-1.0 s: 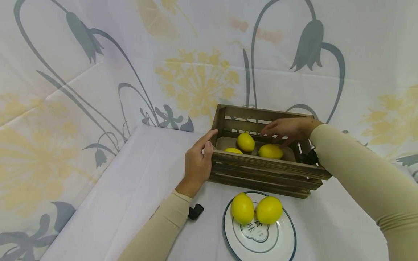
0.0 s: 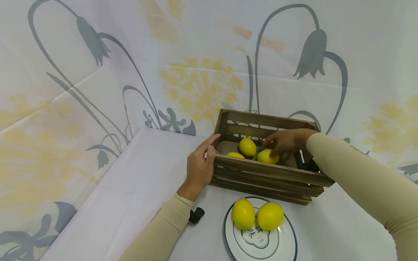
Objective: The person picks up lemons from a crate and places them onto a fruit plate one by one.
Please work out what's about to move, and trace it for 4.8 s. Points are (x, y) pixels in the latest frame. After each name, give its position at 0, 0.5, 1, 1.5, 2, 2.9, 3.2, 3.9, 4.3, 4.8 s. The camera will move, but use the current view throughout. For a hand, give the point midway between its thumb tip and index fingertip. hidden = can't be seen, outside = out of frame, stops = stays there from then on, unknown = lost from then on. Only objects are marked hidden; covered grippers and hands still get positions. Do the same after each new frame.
yellow lemon: (268, 157) (265, 156) (264, 156) (263, 151) (270, 136) (279, 125) (283, 130) (284, 167) (281, 180) (277, 190)
right hand: (266, 151) (265, 154) (263, 154) (262, 149) (269, 134) (281, 123) (286, 130) (288, 169) (286, 183) (281, 190)

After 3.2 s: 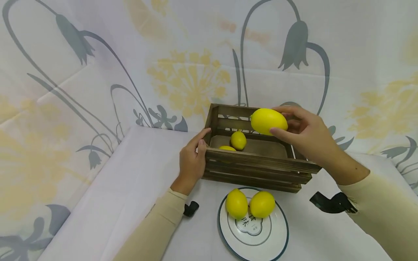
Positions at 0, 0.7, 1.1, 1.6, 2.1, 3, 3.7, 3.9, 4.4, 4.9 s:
yellow lemon: (268, 122) (270, 157) (267, 170) (264, 180) (262, 186) (261, 211) (253, 222) (252, 225) (249, 228) (249, 230)
right hand: (273, 122) (274, 160) (273, 172) (269, 180) (266, 183) (265, 206) (257, 218) (255, 221) (252, 224) (249, 228)

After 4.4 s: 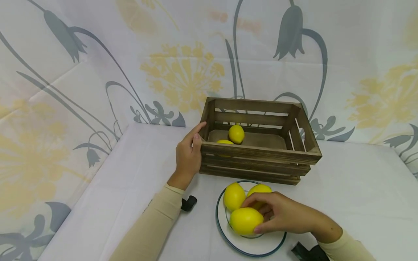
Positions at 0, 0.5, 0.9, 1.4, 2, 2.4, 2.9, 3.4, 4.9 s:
right hand: (249, 217) (246, 221) (246, 221) (245, 220) (246, 219) (247, 215) (250, 212) (253, 207) (267, 154)

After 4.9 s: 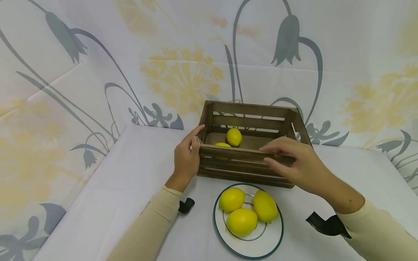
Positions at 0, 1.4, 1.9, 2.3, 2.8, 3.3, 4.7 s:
right hand: (265, 157) (233, 133) (227, 132) (225, 135) (224, 139) (225, 143) (224, 150)

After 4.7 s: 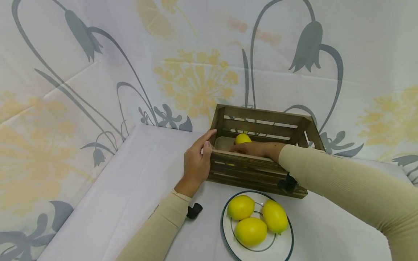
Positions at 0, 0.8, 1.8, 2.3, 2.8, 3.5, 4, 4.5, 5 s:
yellow lemon: (232, 155) (232, 145) (232, 139) (232, 138) (233, 135) (237, 124) (242, 140) (252, 158) (260, 173)
right hand: (234, 155) (231, 143) (230, 136) (231, 134) (231, 132) (235, 124) (242, 141) (252, 159) (259, 174)

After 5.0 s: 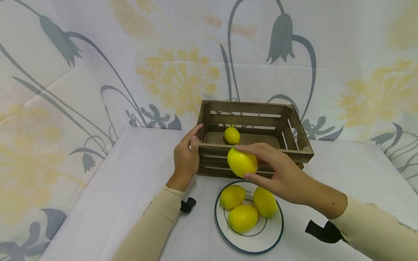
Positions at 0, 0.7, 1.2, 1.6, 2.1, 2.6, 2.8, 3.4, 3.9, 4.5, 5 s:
yellow lemon: (242, 162) (248, 172) (250, 178) (249, 182) (248, 183) (248, 182) (249, 181) (247, 184) (245, 187) stops
right hand: (243, 163) (248, 173) (250, 178) (249, 182) (246, 182) (247, 179) (247, 178) (244, 180) (242, 184) stops

